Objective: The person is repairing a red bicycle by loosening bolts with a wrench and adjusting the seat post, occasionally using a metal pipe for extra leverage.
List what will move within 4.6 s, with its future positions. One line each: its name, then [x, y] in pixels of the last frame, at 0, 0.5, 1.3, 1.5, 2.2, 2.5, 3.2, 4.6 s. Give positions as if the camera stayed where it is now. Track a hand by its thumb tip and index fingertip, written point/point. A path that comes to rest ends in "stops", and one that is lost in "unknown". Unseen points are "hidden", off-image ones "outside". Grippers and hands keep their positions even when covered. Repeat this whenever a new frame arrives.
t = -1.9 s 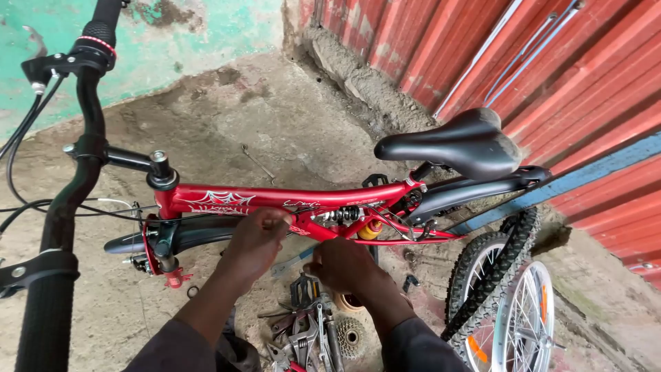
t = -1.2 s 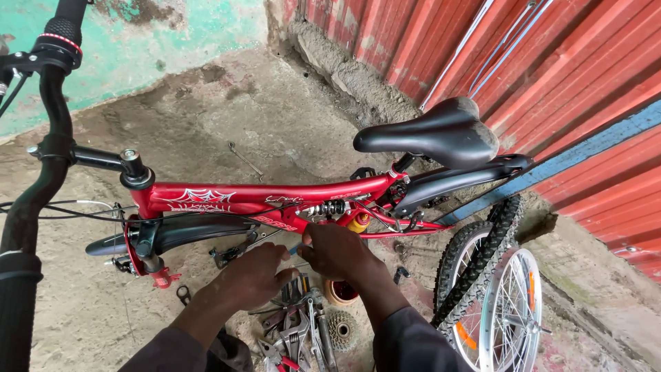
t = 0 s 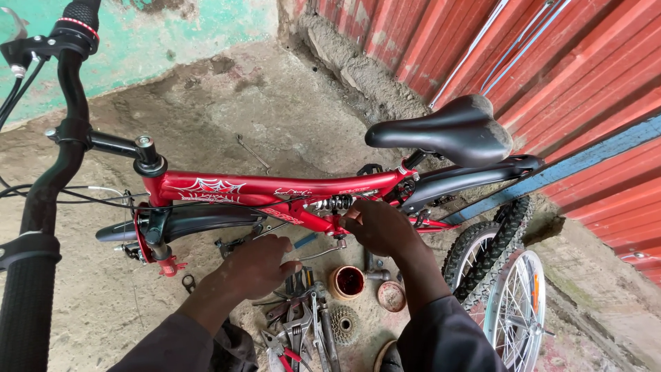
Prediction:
left hand: [296, 261]/[288, 249] [300, 264]/[286, 250] [280, 274]/[269, 258] [301, 253]/[299, 240] [309, 323]/[301, 305] [312, 273]/[299, 247] [351, 271]/[356, 265] [335, 267]/[337, 267]
right hand: [344, 222]/[350, 223] [334, 236]/[342, 235] [359, 247]/[367, 241] [367, 250]/[374, 247] [357, 289]/[382, 276] [366, 261]/[386, 270] [394, 290]/[399, 293] [341, 259]/[339, 260]

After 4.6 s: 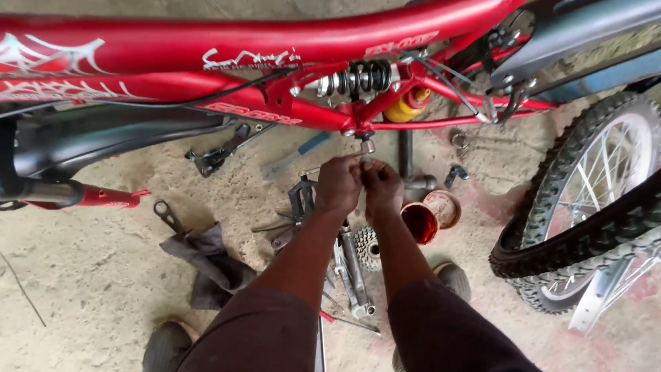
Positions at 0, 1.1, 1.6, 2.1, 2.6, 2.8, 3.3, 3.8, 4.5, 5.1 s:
left hand: [357, 175]/[360, 175] [357, 155]/[354, 143] [355, 154]/[354, 145] [357, 153]/[359, 137] [360, 156]/[355, 139] [358, 158]/[354, 142] [360, 152]/[355, 137] [360, 151]/[355, 136] [358, 151]/[356, 140] [340, 165]/[350, 147]
right hand: [365, 165]/[363, 166] [370, 165]/[367, 174] [473, 140]/[469, 145] [372, 151]/[367, 154] [370, 155]/[375, 153] [368, 153]/[374, 149] [375, 150]/[373, 139] [379, 146]/[373, 138] [375, 147]/[372, 143] [367, 148]/[362, 131]

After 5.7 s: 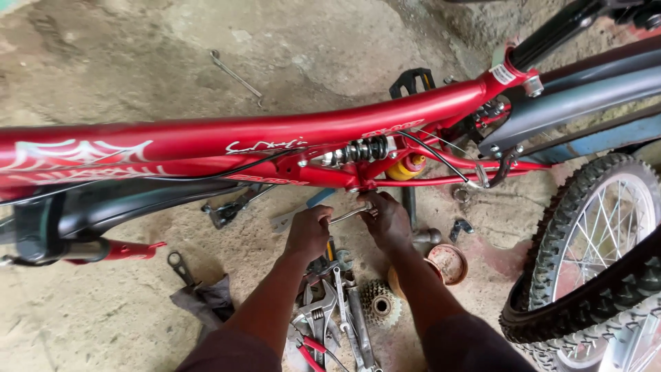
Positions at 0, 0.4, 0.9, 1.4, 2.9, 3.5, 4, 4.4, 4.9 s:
dark cloth rag: [207, 304] [207, 304] [219, 323] outside outside [262, 337] stops
yellow oil bottle: [405, 166] [405, 166] [405, 166] [405, 166] [405, 166] [405, 166] [415, 163] [451, 221] [460, 231]
left hand: [327, 218]/[331, 211] [261, 286]/[258, 276] [233, 324]/[240, 319] [292, 364]/[319, 326] [160, 320]/[140, 278] [345, 225]/[348, 207] [407, 181]/[400, 167] [402, 220]/[390, 215] [375, 215]/[368, 216]
right hand: [362, 214]/[359, 201] [321, 273]/[336, 250] [257, 357]/[251, 359] [332, 315]/[310, 303] outside [396, 214]/[396, 222] [395, 169]/[420, 155] [433, 226]/[452, 210] [450, 226]/[467, 228]

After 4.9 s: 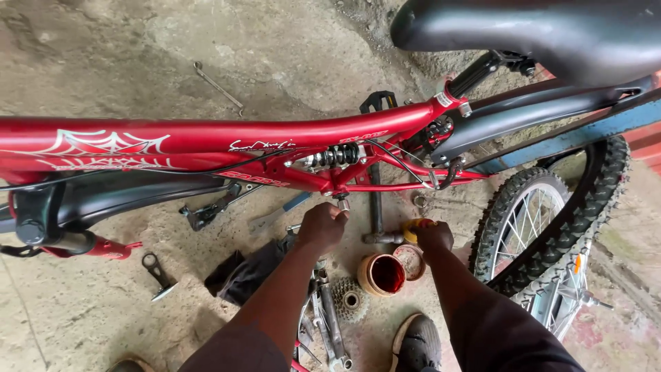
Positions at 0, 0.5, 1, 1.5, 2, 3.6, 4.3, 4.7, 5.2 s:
red bicycle frame: [263, 139] [263, 139] [267, 146] [263, 154] [197, 113] [185, 205] [147, 245] [107, 277] [99, 291]
left hand: [344, 215]/[338, 216] [339, 208]/[335, 210] [241, 131]/[248, 145] [234, 135]/[244, 148] [135, 92]/[164, 109] [169, 212]/[142, 192] [311, 262]/[292, 282] [267, 329]/[267, 360] [281, 353]/outside
right hand: [411, 228]/[426, 230] [446, 209]/[459, 205] [477, 96]/[443, 111] [522, 5]/[484, 15] outside [300, 230]/[281, 240] [292, 291]/[257, 301] outside [303, 336]/[318, 329]

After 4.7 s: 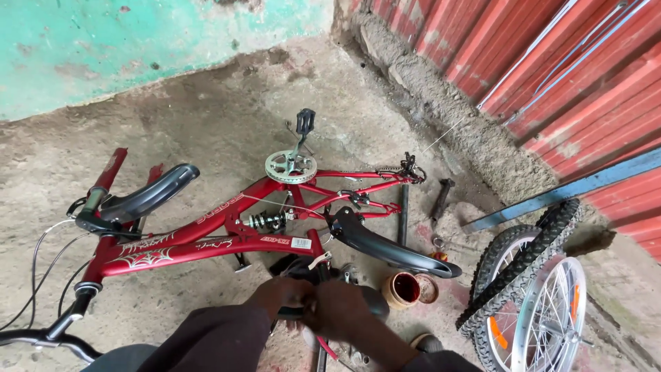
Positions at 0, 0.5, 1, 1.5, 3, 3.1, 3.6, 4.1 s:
red bicycle frame: [227, 240] [215, 248] [216, 252] [215, 251] [196, 255] [192, 264] [203, 271] [202, 272]
left hand: [311, 293]/[308, 313] [316, 314]/[292, 339] [290, 327]/[274, 338] [300, 277]/[297, 275] [281, 272]/[295, 291] [284, 278]/[296, 301] [300, 311]/[292, 310] [306, 264]/[297, 268]
right hand: [308, 319]/[310, 320] [331, 307]/[342, 307] [308, 329]/[324, 332] [354, 298]/[355, 310] [318, 336]/[324, 329] [316, 337]/[323, 331] [309, 344]/[305, 350] [395, 292]/[407, 296]

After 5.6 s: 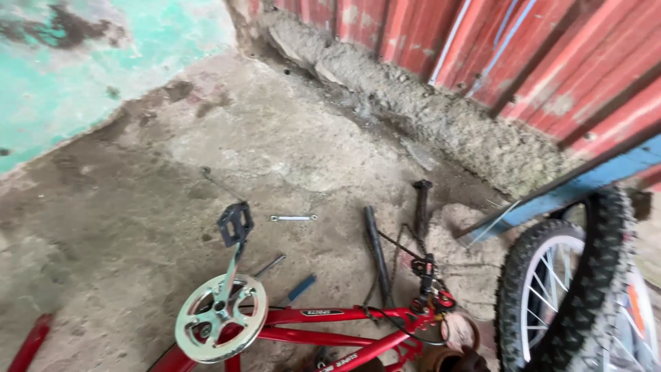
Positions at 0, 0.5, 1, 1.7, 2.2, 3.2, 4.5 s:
red bicycle frame: [279, 336] [279, 336] [279, 336] [279, 336] [279, 336] [279, 336] outside

